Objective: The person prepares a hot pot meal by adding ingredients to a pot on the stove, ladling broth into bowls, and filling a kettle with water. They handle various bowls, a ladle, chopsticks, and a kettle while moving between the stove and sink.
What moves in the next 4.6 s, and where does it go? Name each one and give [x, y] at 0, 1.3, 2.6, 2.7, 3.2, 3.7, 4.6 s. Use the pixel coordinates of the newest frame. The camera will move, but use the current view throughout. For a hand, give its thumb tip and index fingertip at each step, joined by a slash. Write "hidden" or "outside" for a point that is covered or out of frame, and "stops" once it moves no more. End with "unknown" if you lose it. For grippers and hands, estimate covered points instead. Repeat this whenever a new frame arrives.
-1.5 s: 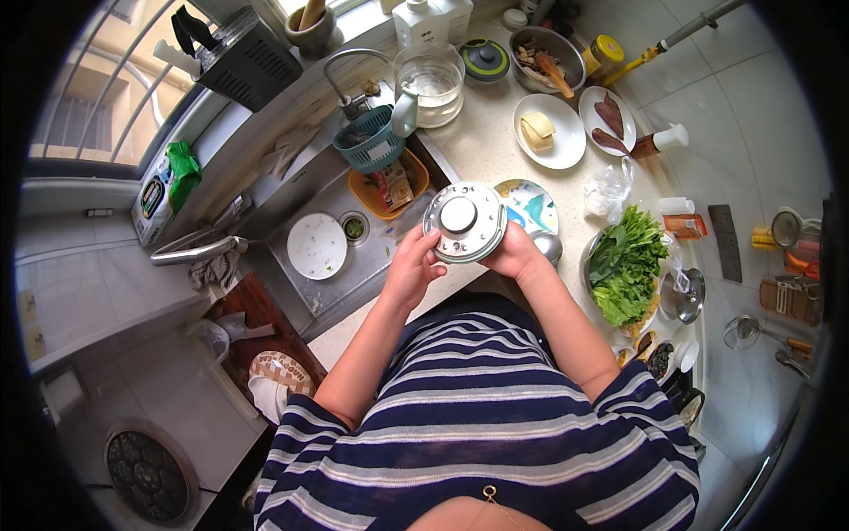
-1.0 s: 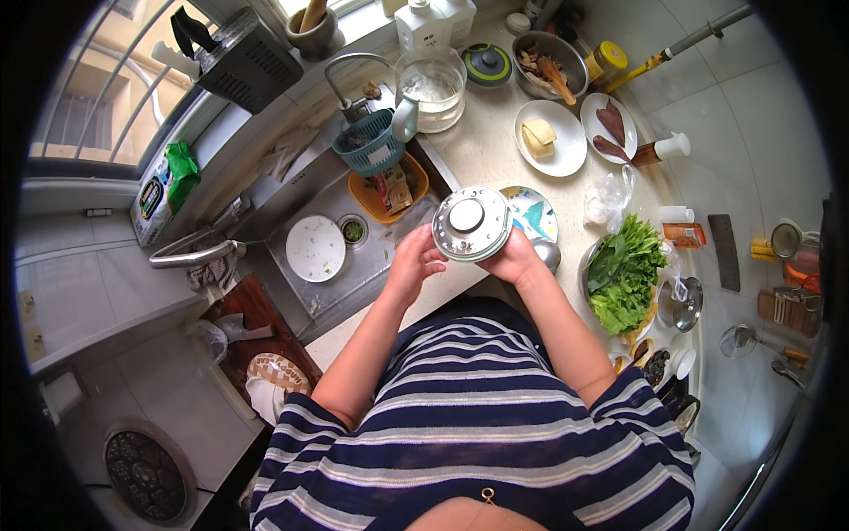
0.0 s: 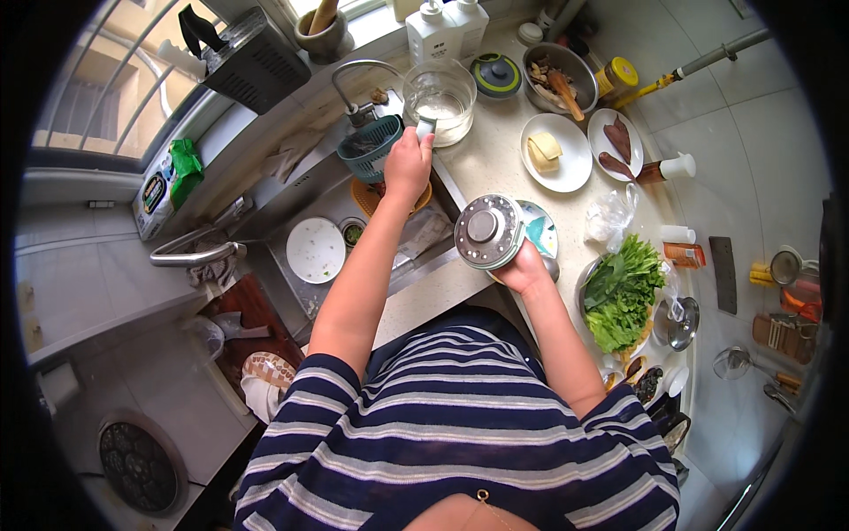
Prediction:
pale green kettle lid: [490, 231] [479, 217] [434, 89] [433, 90] [433, 90] [433, 106] [403, 415]
glass kettle with green handle: [439, 102] [440, 106] [439, 113] [438, 113] [436, 111] [438, 124] [409, 396]
left hand: [431, 135]/[419, 142] [377, 110]/[377, 112] [414, 130]/[418, 131] [422, 130]/[428, 138] [450, 136]/[442, 146] [440, 158]/[437, 166] [421, 448]/[419, 447]
right hand: [504, 218]/[484, 211] [498, 206]/[481, 200] [428, 88]/[437, 73] [426, 90]/[434, 75] [428, 93]/[432, 76] [443, 102]/[444, 72] [450, 449]/[449, 405]

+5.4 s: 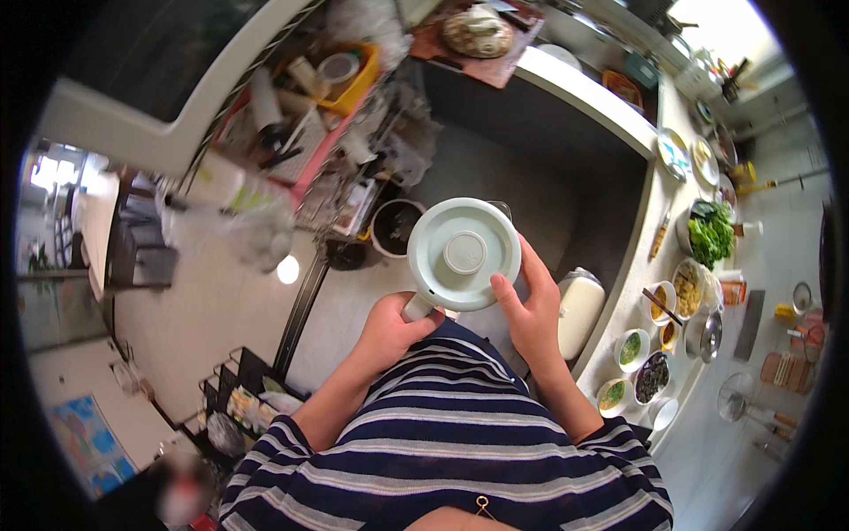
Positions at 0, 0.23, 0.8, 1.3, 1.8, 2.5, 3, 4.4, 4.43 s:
pale green kettle lid: [463, 254] [346, 311] [163, 331] [113, 273] [94, 212] [95, 142] [105, 95] [142, 39] [143, 38]
glass kettle with green handle: [462, 264] [347, 320] [164, 336] [113, 276] [93, 214] [93, 144] [103, 97] [138, 47] [138, 46]
left hand: [444, 315]/[440, 309] [371, 358]/[370, 352] [212, 362]/[217, 360] [144, 300]/[150, 304] [110, 229]/[115, 232] [102, 156]/[104, 161] [108, 109]/[109, 113] [138, 48]/[139, 54] [138, 47]/[140, 54]
right hand: [495, 276]/[513, 232] [400, 315]/[416, 264] [198, 329]/[200, 293] [133, 268]/[136, 244] [107, 203]/[110, 191] [105, 137]/[109, 130] [113, 91]/[117, 86] [149, 36]/[154, 35] [150, 36]/[155, 34]

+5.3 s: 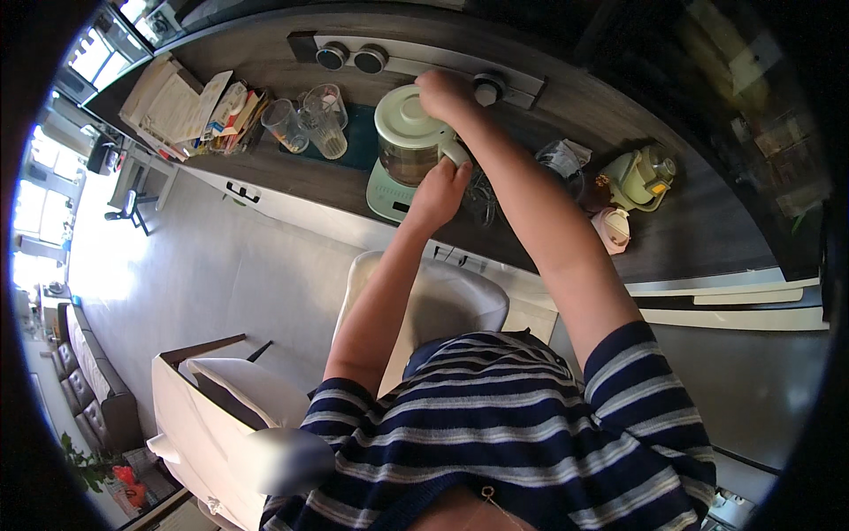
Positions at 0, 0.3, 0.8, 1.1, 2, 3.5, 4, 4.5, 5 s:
clear glass mug with handle: [482, 200] [482, 200] [482, 200] [482, 200] [452, 245] [365, 120] [362, 130] stops
tall ribbed drinking glass: [325, 131] [325, 131] [325, 131] [325, 131] [325, 131] [325, 131] [316, 123] [334, 206] [467, 256]
left hand: [466, 164]/[455, 173] [463, 164]/[451, 175] [456, 168]/[449, 176] [459, 209]/[443, 193] [419, 258]/[428, 271] [356, 134]/[361, 144] [340, 127]/[300, 124] [366, 208]/[309, 187] [481, 270]/[446, 236]
right hand: [428, 95]/[425, 94] [447, 96]/[448, 84] [477, 63]/[478, 81] [486, 69]/[472, 86] [520, 151]/[508, 140] [465, 254]/[455, 252] [461, 259]/[450, 258] [482, 265]/[472, 264] [545, 236]/[549, 223]

